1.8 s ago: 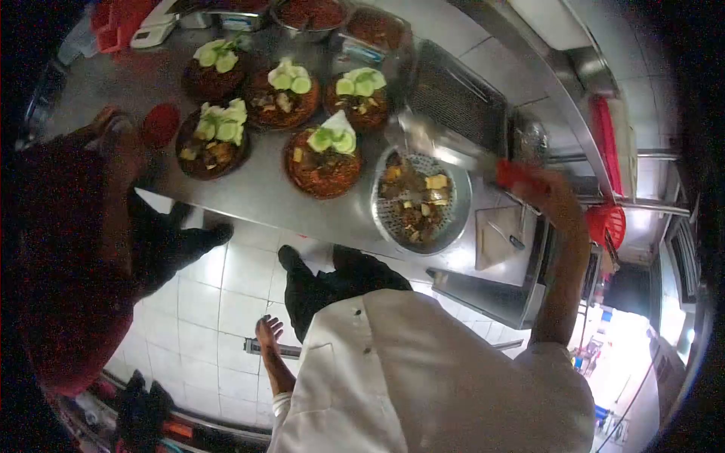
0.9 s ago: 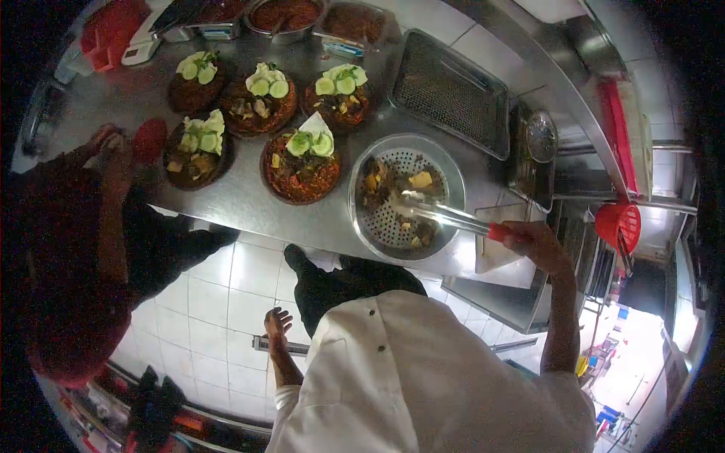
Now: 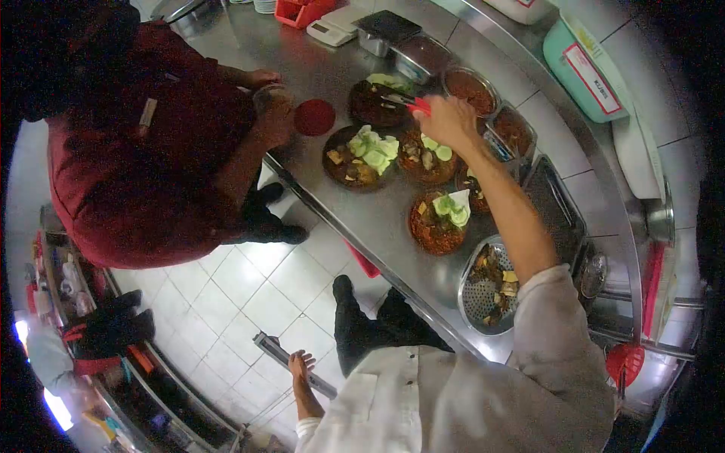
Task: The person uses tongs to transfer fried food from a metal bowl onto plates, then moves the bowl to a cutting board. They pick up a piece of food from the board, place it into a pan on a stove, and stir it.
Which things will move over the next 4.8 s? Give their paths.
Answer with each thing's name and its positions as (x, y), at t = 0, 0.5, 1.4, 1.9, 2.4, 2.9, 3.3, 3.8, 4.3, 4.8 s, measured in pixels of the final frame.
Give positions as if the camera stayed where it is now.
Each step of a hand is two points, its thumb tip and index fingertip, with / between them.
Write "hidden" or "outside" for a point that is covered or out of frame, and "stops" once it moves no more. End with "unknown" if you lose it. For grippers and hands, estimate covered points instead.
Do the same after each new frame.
metal tongs with red handles: (408, 103) (528, 165) (543, 336) (515, 206) (423, 120) (443, 135) (574, 301) (558, 326) (559, 338) (544, 326)
left hand: (298, 351)/(303, 351) (305, 337)/(311, 337) (317, 310)/(319, 312) (306, 318)/(310, 319) (292, 346)/(299, 349) (280, 306)/(285, 306) (294, 300)/(298, 302) (330, 299)/(329, 299) (341, 321)/(340, 322) (322, 301)/(323, 303)
right hand: (419, 114)/(429, 104) (558, 197)/(556, 184) (556, 358)/(559, 351) (544, 237)/(540, 227) (443, 130)/(453, 146) (464, 159)/(469, 155) (587, 327)/(591, 312) (572, 348)/(577, 341) (568, 366)/(577, 350) (559, 351)/(561, 341)

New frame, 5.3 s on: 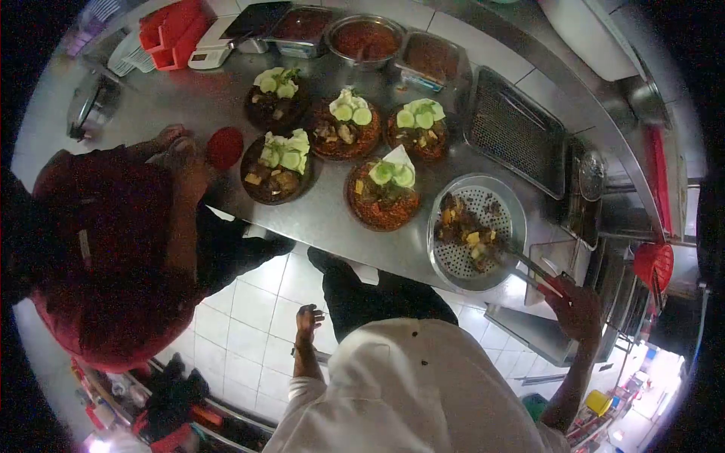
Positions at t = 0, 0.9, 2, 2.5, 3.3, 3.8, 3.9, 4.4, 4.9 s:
metal tongs with red handles: (530, 272) (537, 265) (474, 170) (515, 174) (536, 274) (532, 246) (518, 226) (401, 175) (410, 124)
yellow fried tofu pieces: (475, 241) (484, 240) (418, 146) stops
pale and brown fried food piece: hidden hidden (478, 259) (478, 259) (478, 259) (485, 212) (466, 190) (421, 144) (366, 97)
left hand: (310, 305)/(315, 305) (334, 310)/(339, 310) (325, 327)/(331, 326) (324, 316)/(328, 315) (334, 314)/(338, 313) (332, 314)/(337, 314) (327, 313)/(333, 312) (308, 336)/(313, 335) (291, 321)/(297, 320)
right hand: (554, 293)/(556, 281) (570, 288)/(569, 275) (514, 179)/(523, 196) (544, 195)/(544, 195) (564, 294)/(567, 275) (574, 273)/(570, 258) (563, 259)/(562, 241) (456, 205)/(455, 181) (456, 153)/(465, 131)

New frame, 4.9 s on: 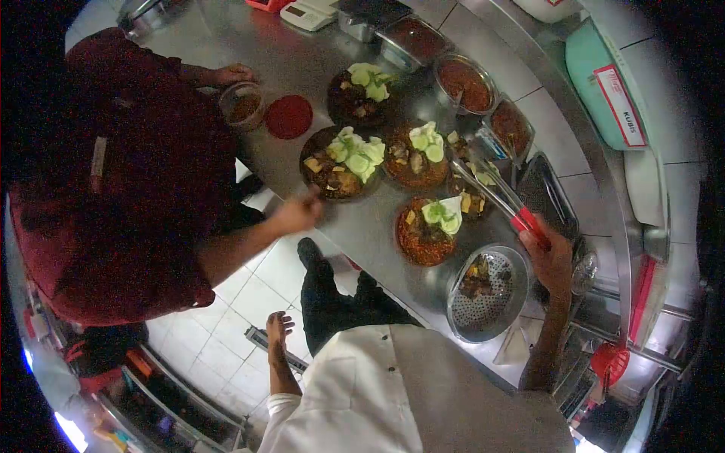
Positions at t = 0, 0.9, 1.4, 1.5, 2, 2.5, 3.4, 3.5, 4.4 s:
metal tongs with red handles: (498, 195) (491, 277) (495, 285) (501, 291) (555, 313) (539, 328) (524, 309) (525, 288) (529, 244)
pale and brown fried food piece: (455, 143) (436, 241) (419, 245) stops
left hand: (280, 313)/(285, 313) (301, 327)/(306, 327) (304, 325)/(307, 324) (304, 331)/(308, 330) (312, 318)/(314, 317) (325, 328)/(326, 328) (315, 313)/(319, 315) (314, 315)/(317, 316) (298, 316)/(302, 316)
right hand: (526, 237)/(535, 220) (524, 312)/(529, 287) (521, 320)/(529, 294) (526, 326)/(532, 301) (566, 345)/(572, 328) (547, 355)/(559, 335) (552, 346)/(554, 331) (550, 329)/(552, 312) (548, 270)/(556, 247)

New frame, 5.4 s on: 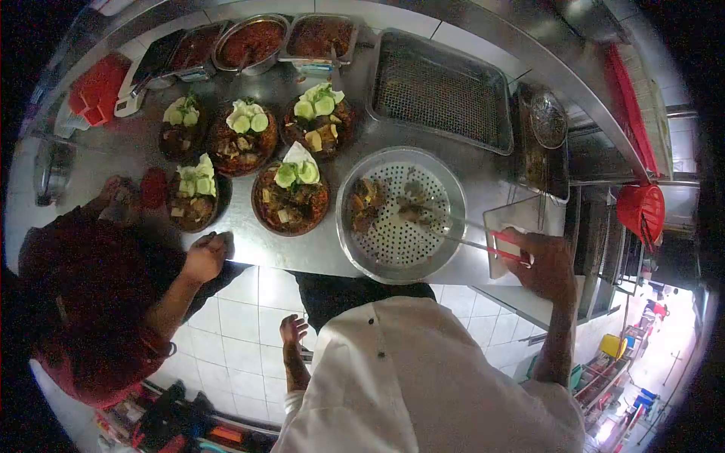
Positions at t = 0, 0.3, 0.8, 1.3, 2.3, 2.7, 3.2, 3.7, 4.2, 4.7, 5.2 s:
metal tongs with red handles: (471, 233) (479, 232) (212, 223) (176, 228) (454, 236) (444, 222) (427, 195) (304, 184) (184, 168) (141, 159) (244, 130)
left hand: (289, 316)/(295, 315) (285, 317)/(291, 315) (269, 328)/(276, 326) (265, 344)/(272, 341) (289, 308)/(294, 307) (285, 328)/(292, 328) (276, 319)/(282, 317) (278, 335)/(285, 333) (247, 324)/(254, 321) (264, 348)/(270, 345) (263, 332)/(271, 328)
right hand: (515, 263)/(513, 234) (518, 260)/(517, 238) (237, 240)/(245, 208) (191, 244)/(197, 214) (485, 265)/(489, 239) (487, 251)/(487, 230) (485, 233)/(479, 218) (361, 221)/(371, 191) (202, 178)/(211, 155) (154, 156)/(152, 134) (292, 142)/(285, 106)

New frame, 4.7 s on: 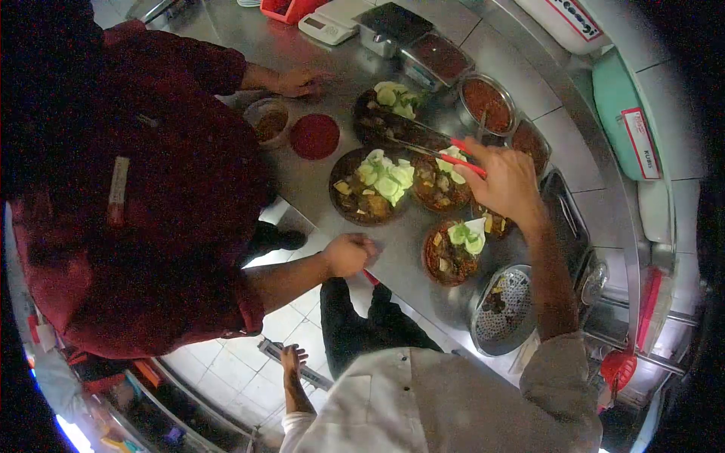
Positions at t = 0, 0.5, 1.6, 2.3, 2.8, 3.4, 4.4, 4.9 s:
metal tongs with red handles: (431, 143) (543, 230) (544, 332) (523, 284) (541, 325) (541, 333) (534, 343) (545, 314)
left hand: (292, 346)/(298, 345) (309, 334)/(313, 333) (335, 346)/(337, 346) (319, 349)/(321, 348) (319, 332)/(322, 331) (332, 340)/(333, 339) (333, 327)/(334, 326) (330, 323)/(332, 324)
right hand: (465, 167)/(470, 143) (567, 268)/(571, 243) (557, 361)/(560, 347) (548, 325)/(555, 305) (561, 356)/(564, 340) (559, 357)/(565, 341) (551, 365)/(558, 348) (563, 350)/(566, 335)

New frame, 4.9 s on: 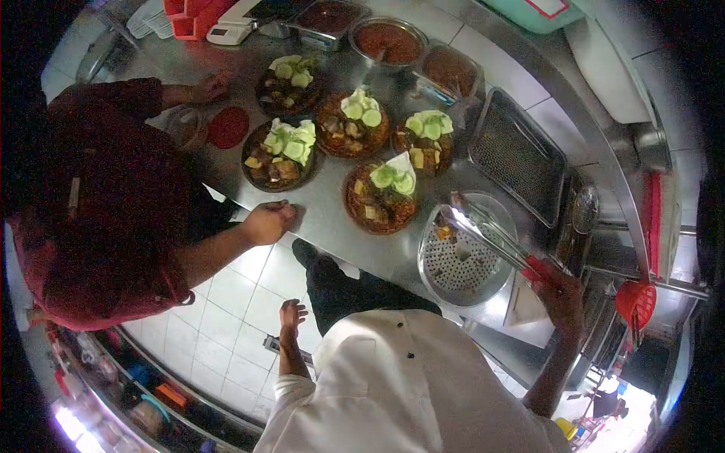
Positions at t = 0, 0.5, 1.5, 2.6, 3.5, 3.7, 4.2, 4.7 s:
metal tongs with red handles: (498, 242) (421, 218) (441, 207) (513, 199) (516, 254) (501, 206) (487, 179) (499, 176)
brown fried meat piece: hidden hidden hidden (483, 149) (470, 227) (459, 204) (431, 151) (438, 146)
left hand: (293, 299)/(298, 300) (284, 304)/(291, 305) (308, 287)/(330, 295) (306, 287)/(320, 290) (309, 292)/(321, 294) (311, 293)/(321, 293) (308, 294)/(323, 299) (311, 293)/(324, 292)
right hand: (535, 286)/(537, 266) (468, 260)/(471, 239) (476, 254)/(484, 235) (536, 250)/(540, 234) (548, 290)/(548, 275) (536, 252)/(535, 236) (525, 209)/(526, 224) (531, 211)/(532, 212)

